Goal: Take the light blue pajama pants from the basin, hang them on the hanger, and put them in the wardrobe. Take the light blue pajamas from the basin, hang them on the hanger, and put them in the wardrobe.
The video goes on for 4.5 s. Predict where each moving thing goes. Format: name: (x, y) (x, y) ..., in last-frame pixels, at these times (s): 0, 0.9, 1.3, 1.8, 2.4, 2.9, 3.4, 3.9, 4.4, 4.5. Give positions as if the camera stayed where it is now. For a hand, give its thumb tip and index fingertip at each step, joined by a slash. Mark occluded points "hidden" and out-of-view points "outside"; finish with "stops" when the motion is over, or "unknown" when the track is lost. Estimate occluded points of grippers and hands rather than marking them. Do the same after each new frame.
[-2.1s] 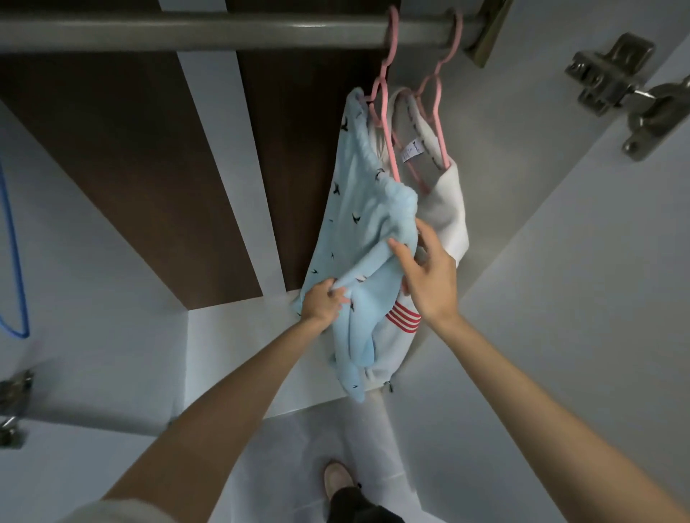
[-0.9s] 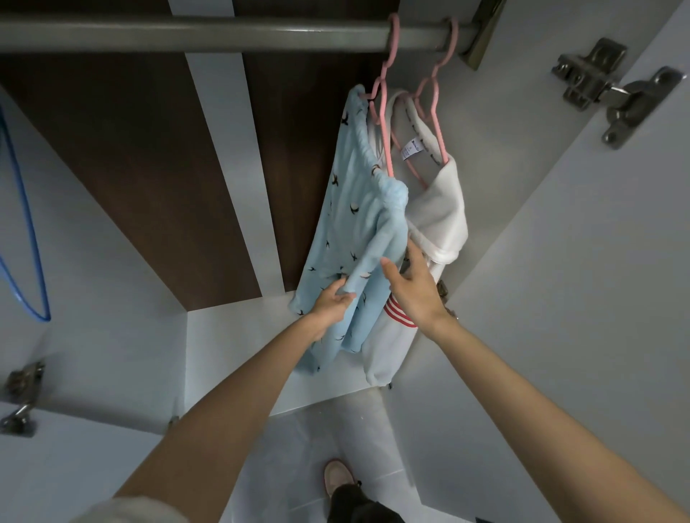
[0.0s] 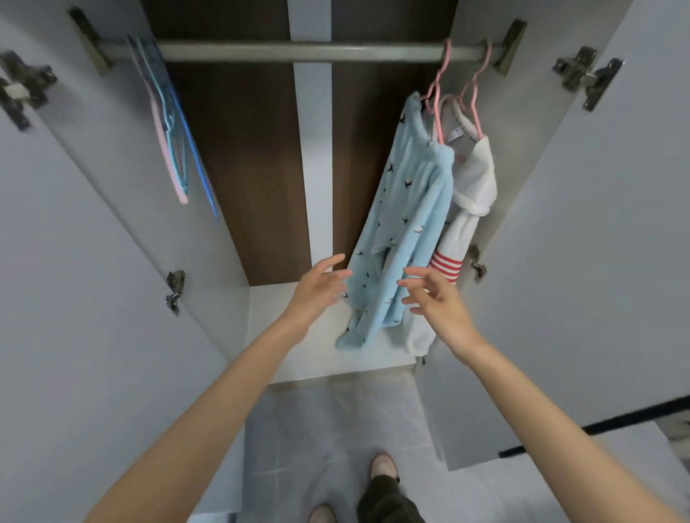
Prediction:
left hand: (346, 271)/(348, 255) outside outside outside outside outside outside outside unknown
right hand: (412, 284)/(403, 273) outside outside outside outside outside outside outside unknown

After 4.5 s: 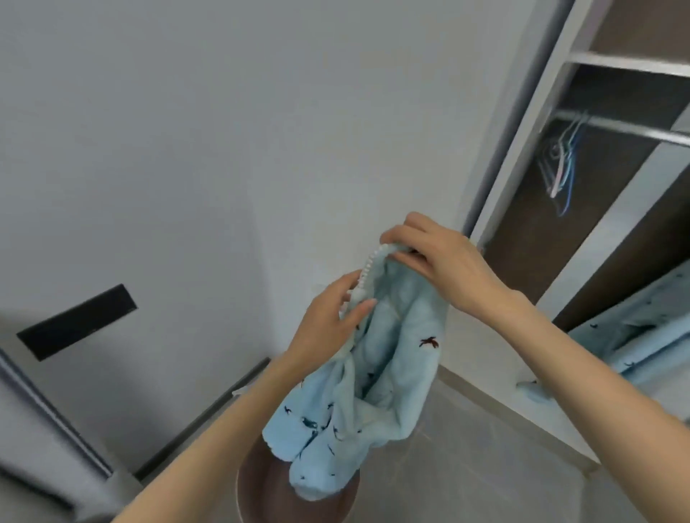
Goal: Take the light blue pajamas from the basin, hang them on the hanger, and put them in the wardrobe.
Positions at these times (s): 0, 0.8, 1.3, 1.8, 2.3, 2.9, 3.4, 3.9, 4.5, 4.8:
light blue pajama top: (361, 377) (669, 499) outside (636, 384) (640, 311) (581, 268) (549, 253) (547, 248) (559, 257) (560, 277)
dark blue hanger: (567, 178) (567, 178) (567, 178) (567, 178) (567, 178) (567, 178) (572, 167) (587, 166) (641, 180) outside
left hand: (375, 296)/(375, 275) outside outside (640, 282)/(648, 238) (645, 209)/(623, 210) (623, 184)/(603, 188) (572, 182)/(563, 183) (573, 175)/(568, 177) (591, 181)/(584, 185) (603, 198)/(602, 199)
right hand: (389, 248)/(383, 242) outside outside outside outside/(687, 200) (613, 196)/(603, 202) (568, 174)/(570, 171) (600, 157)/(590, 159) (656, 171)/(648, 185) outside

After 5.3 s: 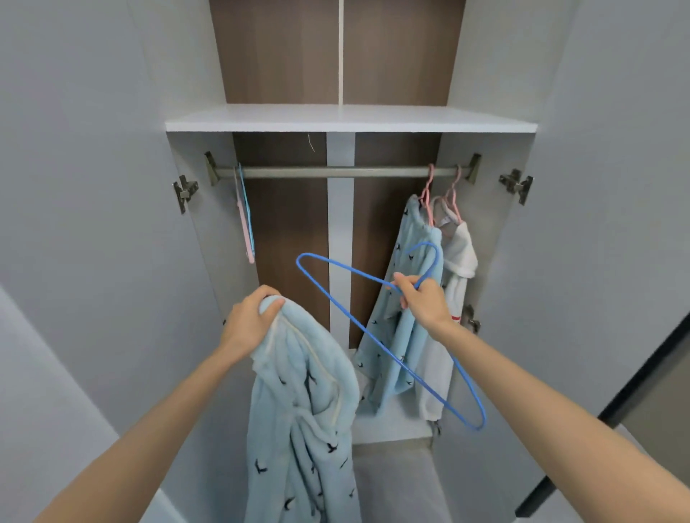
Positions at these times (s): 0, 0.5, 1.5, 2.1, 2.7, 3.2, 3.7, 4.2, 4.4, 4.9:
light blue pajama top: (304, 415) (310, 431) (374, 392) (378, 370) (360, 369) (337, 353) (319, 374) (336, 364) (346, 364) (375, 376)
dark blue hanger: (394, 318) (430, 354) (463, 338) (452, 318) (402, 281) (391, 262) (348, 281) (349, 292) (360, 282) (376, 275)
left hand: (282, 299)/(281, 302) (298, 304)/(297, 308) (370, 275)/(364, 266) (385, 239)/(390, 237) (375, 265)/(368, 261) (362, 243)/(361, 237) (317, 270)/(327, 257) (318, 293)/(326, 281) (331, 284)/(329, 274) (355, 275)/(348, 273)
right hand: (394, 273)/(390, 297) (415, 311)/(423, 330) (430, 285)/(458, 298) (431, 270)/(457, 283) (447, 248)/(448, 262) (383, 371)/(357, 343) (428, 351)/(402, 337) (458, 311)/(440, 300) (458, 299)/(442, 289) (434, 293)/(414, 287)

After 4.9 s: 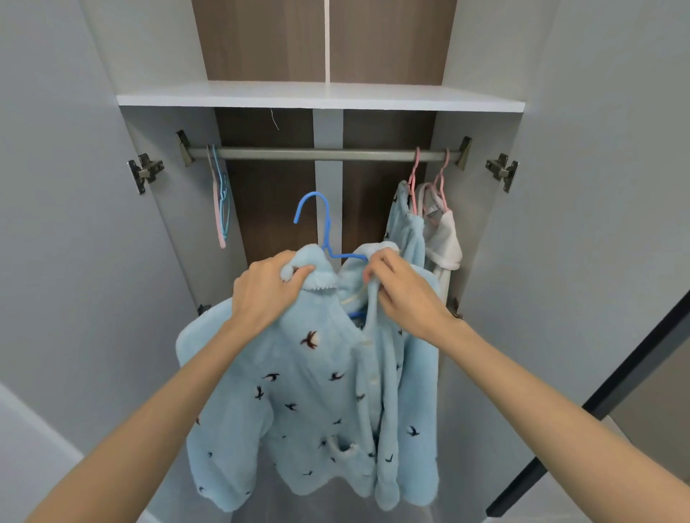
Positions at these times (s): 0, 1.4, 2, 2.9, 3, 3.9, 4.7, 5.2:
light blue pajama top: (321, 372) (312, 360) (336, 363) (368, 346) (364, 343) (369, 356) (351, 348) (323, 357)
dark blue hanger: (332, 264) (324, 248) (360, 267) (402, 258) (412, 260) (396, 268) (359, 260) (335, 274)
left hand: (307, 264)/(303, 261) (287, 241)/(282, 224) (273, 234)/(294, 224) (256, 238)/(266, 250) (264, 225)/(276, 231) (295, 216)/(305, 236) (327, 239)/(319, 247) (308, 259)/(299, 273)
right hand: (392, 286)/(370, 279) (436, 230)/(414, 219) (379, 250)/(380, 267) (407, 219)/(405, 235) (417, 216)/(409, 239) (383, 230)/(373, 243) (438, 245)/(455, 248) (402, 249)/(405, 260)

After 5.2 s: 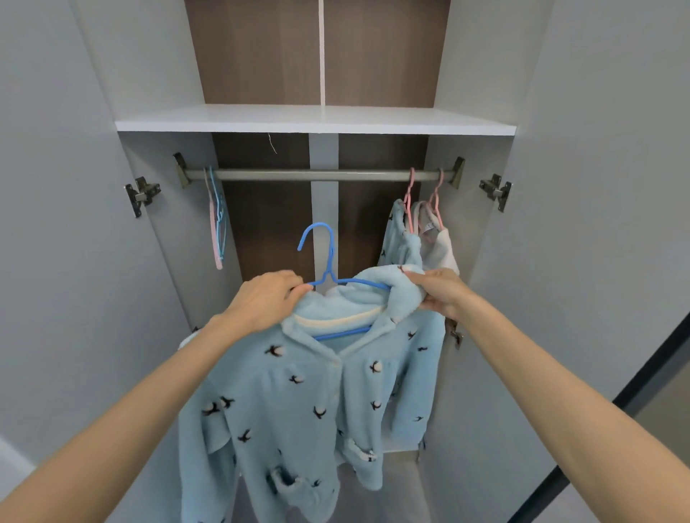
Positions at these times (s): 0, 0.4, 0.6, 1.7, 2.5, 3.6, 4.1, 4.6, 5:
light blue pajama top: (323, 383) (326, 393) (326, 392) (334, 412) (382, 398) (338, 401) (315, 387) (309, 385) (303, 387)
dark blue hanger: (334, 297) (322, 311) (323, 301) (344, 319) (389, 304) (355, 304) (320, 298) (312, 298) (318, 294)
left hand: (307, 282)/(298, 296) (302, 303)/(291, 330) (296, 291)/(295, 319) (329, 297)/(323, 305) (293, 263)/(294, 268) (317, 285)/(327, 295) (284, 284)/(295, 292) (276, 283)/(288, 284) (284, 281)/(295, 278)
right hand: (401, 270)/(404, 281) (383, 258)/(380, 261) (404, 273)/(399, 268) (348, 301)/(367, 321) (392, 275)/(415, 299) (404, 303)/(424, 319) (392, 297)/(402, 317) (400, 313)/(395, 317) (376, 282)/(366, 287)

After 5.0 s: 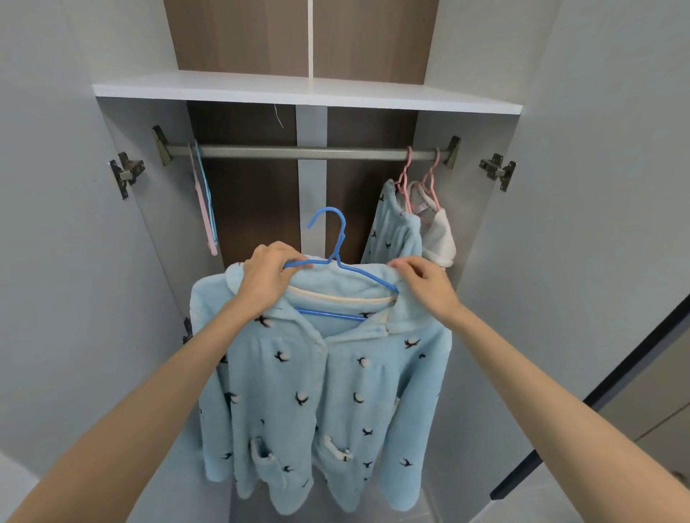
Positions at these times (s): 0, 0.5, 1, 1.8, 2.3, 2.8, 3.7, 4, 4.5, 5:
light blue pajama top: (323, 372) (356, 355) (374, 305) (364, 272) (364, 279) (360, 284) stops
dark blue hanger: (334, 278) (353, 267) (373, 205) (369, 178) (362, 188) (368, 187) stops
left hand: (300, 265)/(310, 262) (326, 248)/(334, 238) (345, 219)/(339, 202) (349, 187)/(348, 176) (346, 189)/(346, 180) (338, 199)/(338, 194) (303, 260)/(302, 250) (293, 300)/(293, 286) (348, 384)/(352, 359) outside
right hand: (399, 263)/(388, 269) (369, 256)/(379, 273) (381, 205)/(386, 214) (371, 177)/(369, 178) (367, 190)/(362, 194) (374, 194)/(373, 190) (351, 256)/(343, 249) (351, 303)/(344, 296) (421, 407)/(412, 390) outside

